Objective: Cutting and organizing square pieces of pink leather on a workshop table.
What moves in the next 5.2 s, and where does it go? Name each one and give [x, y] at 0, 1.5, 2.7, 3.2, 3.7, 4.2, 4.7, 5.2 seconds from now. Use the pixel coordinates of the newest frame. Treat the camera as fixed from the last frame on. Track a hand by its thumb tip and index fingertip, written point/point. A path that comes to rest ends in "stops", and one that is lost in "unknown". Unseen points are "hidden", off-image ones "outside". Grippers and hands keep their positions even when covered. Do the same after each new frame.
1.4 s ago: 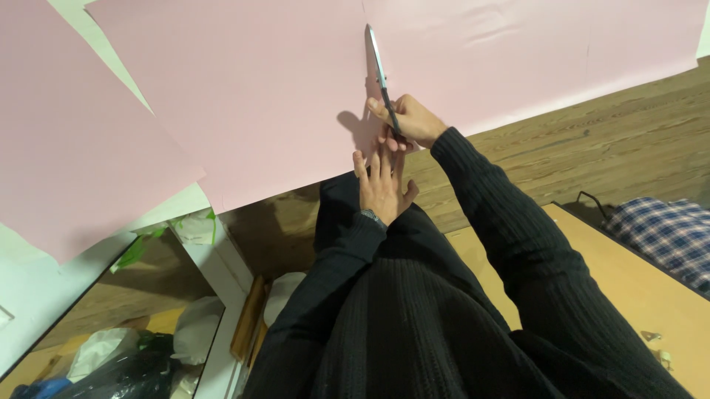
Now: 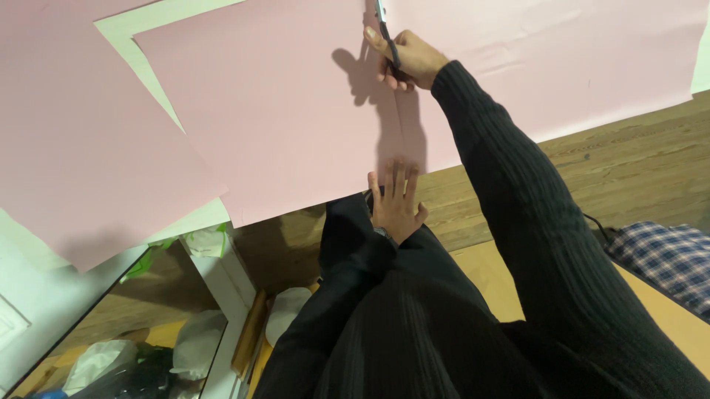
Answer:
black-handled scissors: [384, 28] [491, 208] [521, 225] [517, 204] [522, 203] stops
pink leather square: [275, 105] hidden [321, 262] stops
pink leather square: [544, 67] [544, 67] [539, 236] [630, 325] stops
right hand: [371, 36]/[386, 81] [480, 215]/[462, 237] [522, 244]/[509, 250] [515, 222]/[508, 232] [517, 221]/[514, 234] stops

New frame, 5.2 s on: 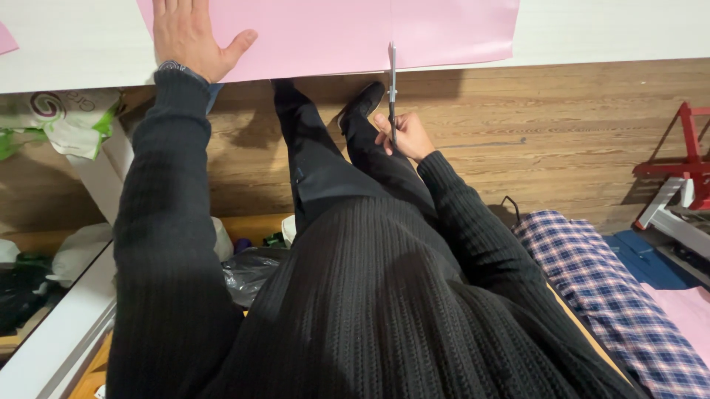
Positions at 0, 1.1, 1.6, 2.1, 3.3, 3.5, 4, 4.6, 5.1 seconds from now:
black-handled scissors: [393, 98] [389, 103] [385, 89] [386, 82] [383, 58] [383, 47] [384, 12] outside [377, 3]
pink leather square: [316, 33] [316, 33] [316, 33] [316, 33] [316, 33] [316, 33] [316, 33] [316, 33] outside
left hand: [243, 39]/outside [375, 120]/[376, 74] [381, 123]/[374, 85] [372, 142]/[379, 98] [375, 159]/[379, 115] [377, 162]/[380, 118] [376, 163]/[378, 119] [371, 159]/[377, 117] [355, 145]/[347, 102]
right hand: [378, 117]/[383, 144] [377, 119]/[383, 147] [374, 102]/[380, 135] [375, 89]/[378, 124] [371, 58]/[381, 96] [371, 47]/[382, 86] [370, 6]/[380, 53] outside/[379, 14] outside/[386, 36]

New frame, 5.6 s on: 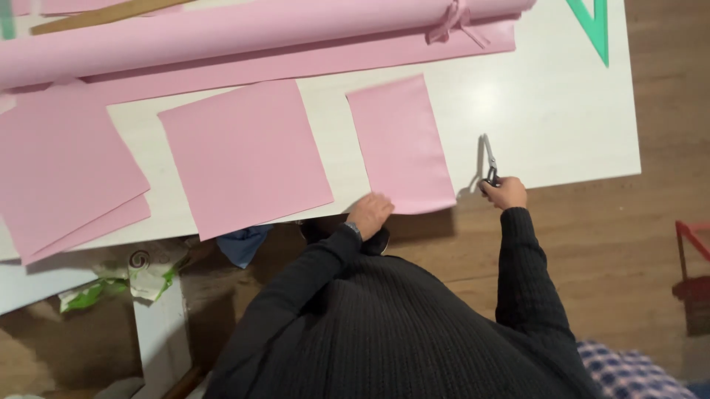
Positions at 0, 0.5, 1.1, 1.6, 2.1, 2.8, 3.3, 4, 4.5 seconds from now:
black-handled scissors: [491, 166] [478, 144] stops
pink leather strip: [402, 144] [258, 103] [366, 104] [471, 26] outside outside outside outside outside
long wooden ruler: [105, 14] [105, 14] [105, 14] outside outside stops
left hand: [379, 211]/[390, 195] [250, 101]/[250, 89] [333, 30]/[327, 12] outside outside outside outside outside outside
right hand: [481, 182]/[484, 188] [413, 136]/[424, 138] [429, 145]/[433, 138] [520, 111]/[523, 106] outside outside outside outside [405, 41]/[416, 20]

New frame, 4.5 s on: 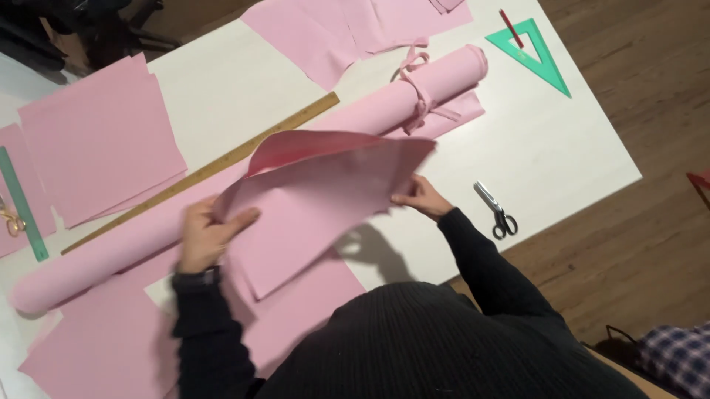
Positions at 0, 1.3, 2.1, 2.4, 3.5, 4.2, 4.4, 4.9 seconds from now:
black-handled scissors: [497, 212] hidden [490, 188] [488, 179] [526, 137] stops
pink leather square: [100, 349] [100, 349] [100, 349] [100, 349] [100, 349] [100, 349] [100, 349] [182, 327]
pink leather square: [305, 305] [305, 305] [305, 305] [305, 305] [375, 212] [414, 230] [442, 244] [430, 300]
pink leather strip: [316, 211] [613, 149] [618, 86] [618, 96] [618, 96] [618, 96] [618, 96] hidden
pink leather offcuts: [311, 150] [568, 207] [548, 100] [564, 99] [564, 99] [564, 99] [564, 99] hidden
wavy-edged pink leather square: outside outside outside outside outside outside outside [163, 391]
left hand: [258, 214]/[249, 204] [425, 205]/[416, 205] [505, 190]/[487, 207] [514, 197]/[498, 198] [443, 243]/[430, 209] [391, 273]/[376, 250] [296, 283]/[265, 263] [300, 315]/[285, 286]
right hand: [395, 199]/[391, 168] [682, 187]/[682, 161] [574, 172]/[585, 191] [508, 184]/[519, 177] [517, 172]/[522, 169] [455, 271]/[454, 265] [472, 299]/[471, 290] [471, 315]/[461, 300]

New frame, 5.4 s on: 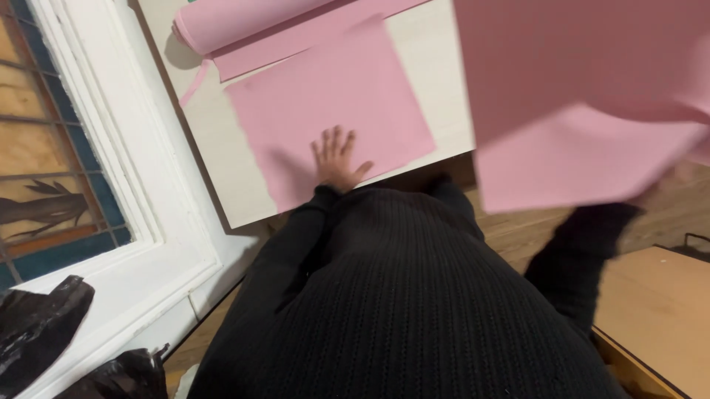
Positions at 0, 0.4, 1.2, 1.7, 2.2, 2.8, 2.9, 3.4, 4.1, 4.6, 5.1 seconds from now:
pink leather square: [331, 111] [342, 89] [385, 91] [386, 87] [390, 92] [386, 101] [385, 103] [371, 107] [361, 106] hidden hidden
pink leather square: [577, 105] [439, 78] [461, 55] [445, 44] [465, 47] [458, 43] [459, 43] [446, 45] [457, 57] hidden hidden
wavy-edged pink leather square: [250, 144] [311, 87] [364, 67] [353, 63] [365, 80] [363, 84] [362, 85] [350, 88] [356, 80] hidden hidden
stack of pink leather squares: outside outside outside outside outside outside outside outside outside [434, 57] [445, 58]
left hand: [372, 162]/[351, 129] [349, 138]/[345, 122] [394, 102]/[367, 95] [370, 80]/[344, 61] outside outside outside outside outside [387, 73]/[373, 74] [368, 76]/[351, 70]
right hand: [645, 107]/[621, 82] [472, 130]/[471, 126] [468, 136]/[464, 140] [451, 125]/[455, 119] [448, 139]/[446, 146] [447, 141]/[442, 154] [447, 141]/[441, 154] [436, 143]/[434, 148] [440, 124]/[429, 128] [441, 128]/[433, 132] [531, 83]/[543, 88]

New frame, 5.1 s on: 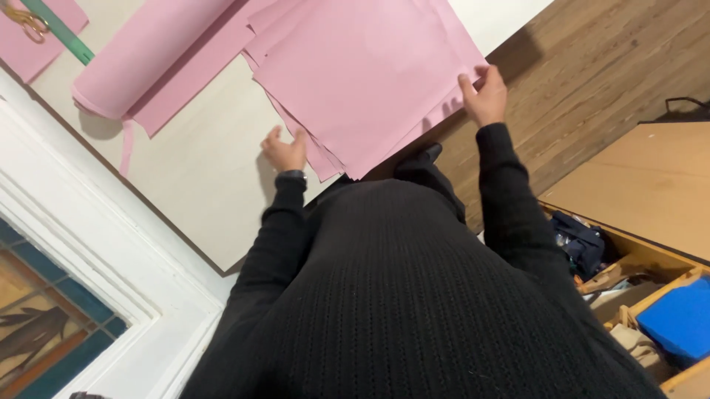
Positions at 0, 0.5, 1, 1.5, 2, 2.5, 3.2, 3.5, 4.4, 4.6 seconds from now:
stack of pink leather squares: [366, 78] [354, 79] [353, 93] [358, 83] [328, 49] [354, 58] [407, 39] [400, 41] [360, 71] [337, 40]
left hand: [302, 132]/[282, 132] [294, 116]/[267, 131] [315, 124]/[300, 133] [330, 115]/[316, 113] [280, 56]/[261, 42] [328, 134]/[321, 133] [338, 49]/[312, 46] [348, 84]/[320, 83] [328, 95]/[316, 102] [323, 72]/[313, 71]
right hand: [459, 76]/[474, 73] [436, 34]/[453, 33] [424, 53]/[436, 62] [432, 35]/[434, 34] outside [430, 57]/[426, 56] [463, 46]/[476, 28] [477, 4]/[473, 31] [406, 32]/[406, 30] [429, 12]/[421, 5]

